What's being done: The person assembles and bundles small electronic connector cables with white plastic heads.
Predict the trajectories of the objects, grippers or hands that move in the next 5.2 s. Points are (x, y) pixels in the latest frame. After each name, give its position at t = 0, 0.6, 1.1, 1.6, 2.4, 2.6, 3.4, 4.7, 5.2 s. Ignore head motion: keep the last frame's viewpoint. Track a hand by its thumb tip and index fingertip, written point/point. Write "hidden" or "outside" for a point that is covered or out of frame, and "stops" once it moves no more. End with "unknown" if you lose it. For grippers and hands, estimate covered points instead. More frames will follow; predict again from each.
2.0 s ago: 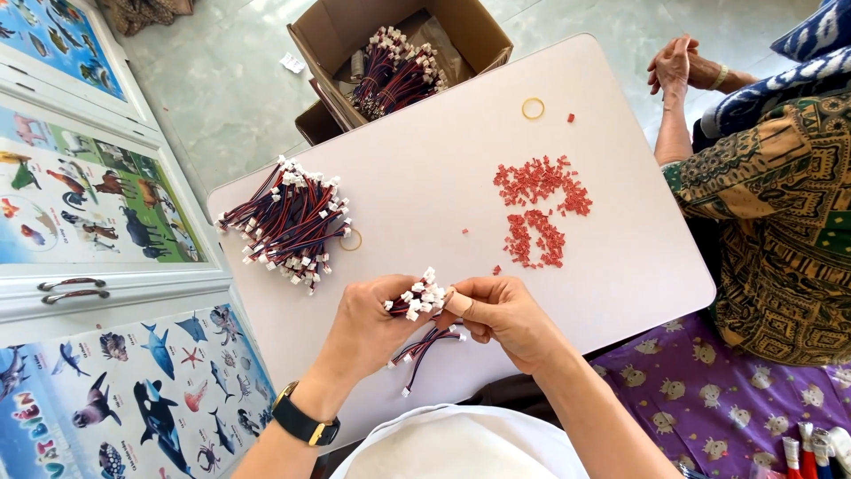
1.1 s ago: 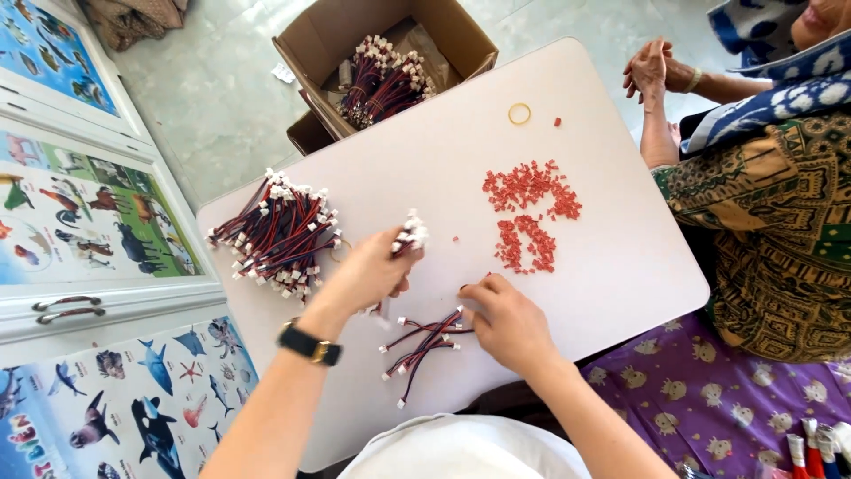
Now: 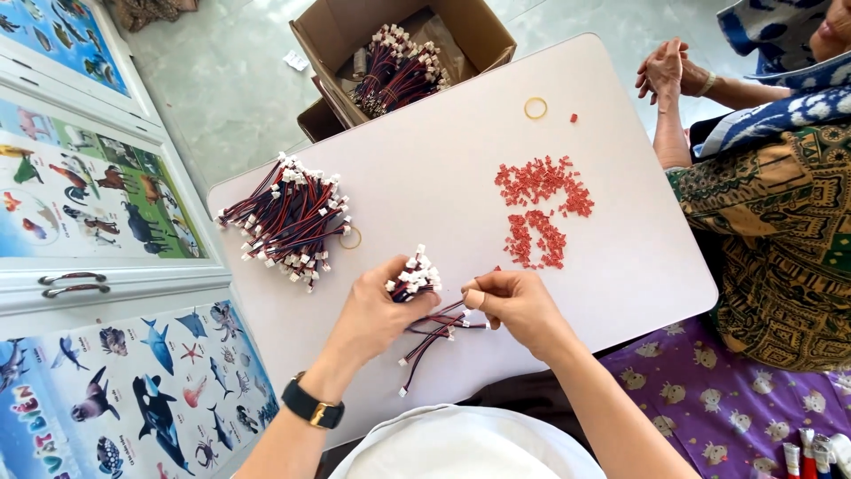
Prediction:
bundle of red-black cables with white connectors: (414, 278) (420, 287) (411, 286) (386, 271) (486, 238) (476, 230) (466, 233) (427, 257) (429, 262)
single red-black connector cable: hidden hidden hidden hidden (437, 321) (435, 323) (439, 301) (475, 268) hidden
left hand: (433, 298)/(425, 288) (437, 302)/(440, 296) (431, 307)/(440, 297) (396, 283)/(388, 273) (479, 249)/(474, 244) (470, 242)/(470, 234) (469, 247)/(459, 238) (442, 274)/(432, 267) (438, 279)/(437, 264)
right hand: (466, 299)/(464, 297) (458, 293)/(453, 290) (450, 292)/(439, 303) (433, 322)/(435, 317) (470, 320)/(465, 318) (471, 315)/(463, 314) (472, 290)/(466, 293) (460, 274)/(454, 274) (454, 268)/(448, 280)

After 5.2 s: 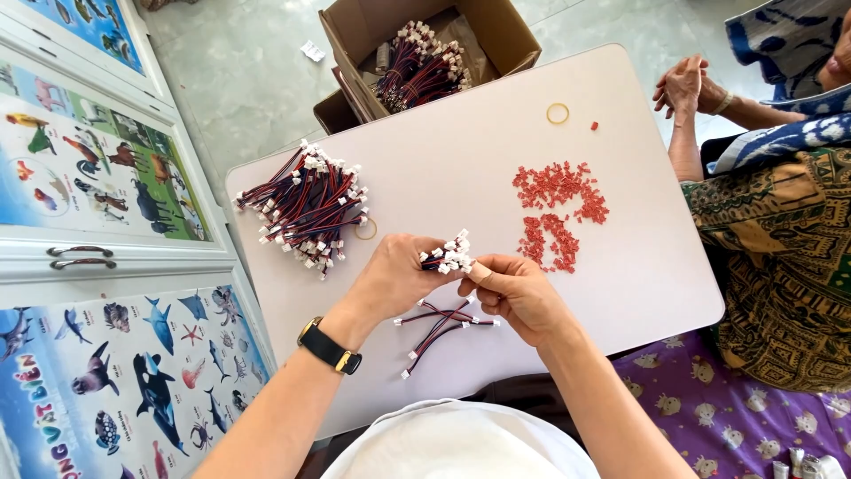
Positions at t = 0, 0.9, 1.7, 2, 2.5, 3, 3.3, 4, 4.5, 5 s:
bundle of red-black cables with white connectors: (448, 257) (423, 258) (487, 205) (492, 206) (454, 259) (435, 276) (427, 281) (435, 290) (440, 271) (487, 216)
single red-black connector cable: (432, 313) (432, 313) (432, 313) (432, 313) (432, 313) (432, 313) (432, 313) (432, 313) (432, 313) (455, 307)
left hand: (456, 273)/(456, 259) (439, 276)/(436, 278) (482, 215)/(481, 205) (483, 223)/(479, 208) (467, 273)/(456, 261) (447, 288)/(455, 269) (435, 298)/(441, 278) (438, 301)/(442, 283) (448, 283)/(443, 281) (486, 229)/(482, 215)
right hand: (471, 264)/(464, 277) (489, 259)/(493, 244) (491, 292)/(481, 278) (486, 312)/(474, 303) (474, 280)/(463, 281) (465, 283)/(452, 291) (466, 286)/(460, 268) (465, 282)/(457, 292) (467, 283)/(458, 290) (489, 323)/(490, 315)

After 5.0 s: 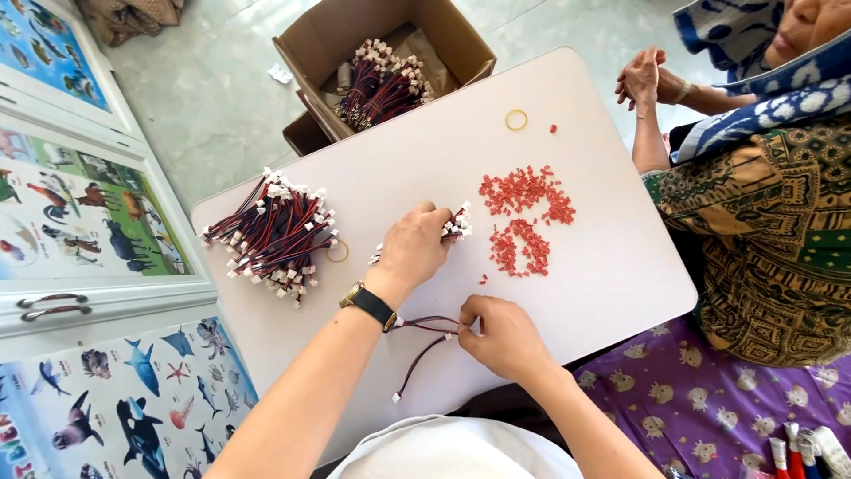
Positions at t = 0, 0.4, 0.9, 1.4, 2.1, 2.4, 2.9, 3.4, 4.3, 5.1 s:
bundle of red-black cables with white connectors: (453, 225) (426, 216) (430, 214) (437, 224) (405, 289) (401, 292) (406, 301) (423, 286) (438, 250) (395, 290)
single red-black connector cable: (433, 329) (433, 329) (433, 329) (433, 329) (433, 329) (433, 329) (433, 329) (433, 329) (431, 295) hidden
single red-black connector cable: (432, 318) (420, 304) (419, 294) (419, 295) hidden hidden hidden hidden hidden hidden
left hand: (454, 237)/(449, 224) (433, 231)/(427, 224) (442, 232)/(435, 222) (441, 246)/(435, 235) (417, 304)/(416, 282) (414, 305)/(412, 283) (411, 309)/(410, 299) (429, 298)/(429, 297) (453, 272)/(443, 268) (413, 298)/(417, 284)
right hand: (465, 332)/(466, 324) (457, 287)/(447, 285) (457, 273)/(448, 280) (455, 271)/(445, 279) (441, 288)/(431, 288) (431, 295)/(423, 302) (435, 293)/(428, 304) (445, 297)/(439, 304) (464, 277)/(454, 283) (441, 296)/(437, 286)

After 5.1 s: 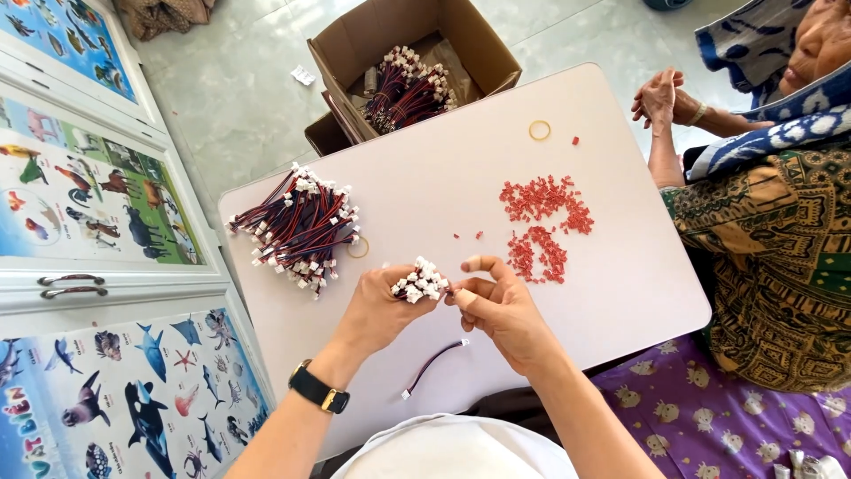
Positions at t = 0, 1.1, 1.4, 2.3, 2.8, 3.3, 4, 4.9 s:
bundle of red-black cables with white connectors: (419, 283) (417, 267) (422, 287) (470, 239) (448, 292) (444, 309) (353, 276) (398, 303)
single red-black connector cable: (429, 361) (429, 361) (429, 361) (450, 333) (431, 344) (425, 356) (466, 346) (399, 349)
left hand: (436, 293)/(440, 279) (436, 290)/(435, 287) (426, 290)/(427, 276) (466, 250)/(461, 232) (464, 305)/(459, 289) (457, 321)/(458, 299) (373, 283)/(364, 278) (415, 325)/(411, 321)
right hand: (463, 292)/(460, 283) (445, 283)/(435, 291) (457, 315)/(461, 305) (481, 328)/(473, 323) (476, 297)/(470, 312) (471, 306)/(474, 318) (500, 324)/(493, 326) (425, 313)/(422, 327)

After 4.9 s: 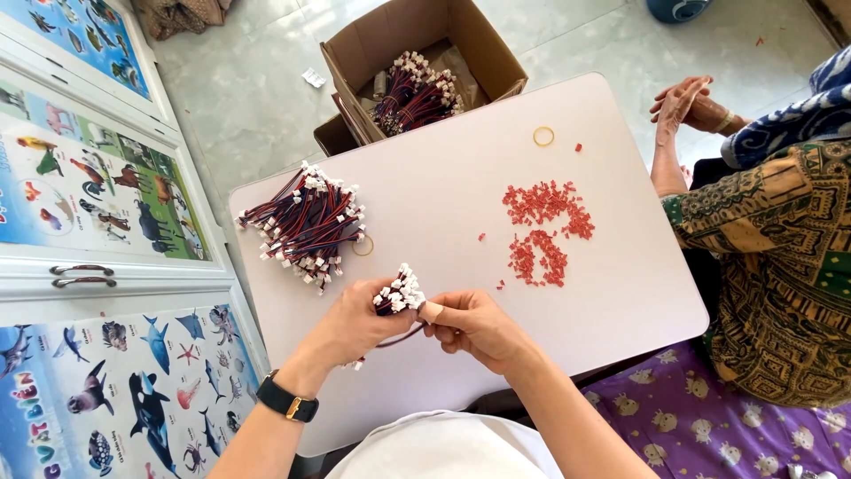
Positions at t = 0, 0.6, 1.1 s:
left hand: (413, 316)/(410, 312) (413, 309)/(411, 294) (409, 314)/(409, 294)

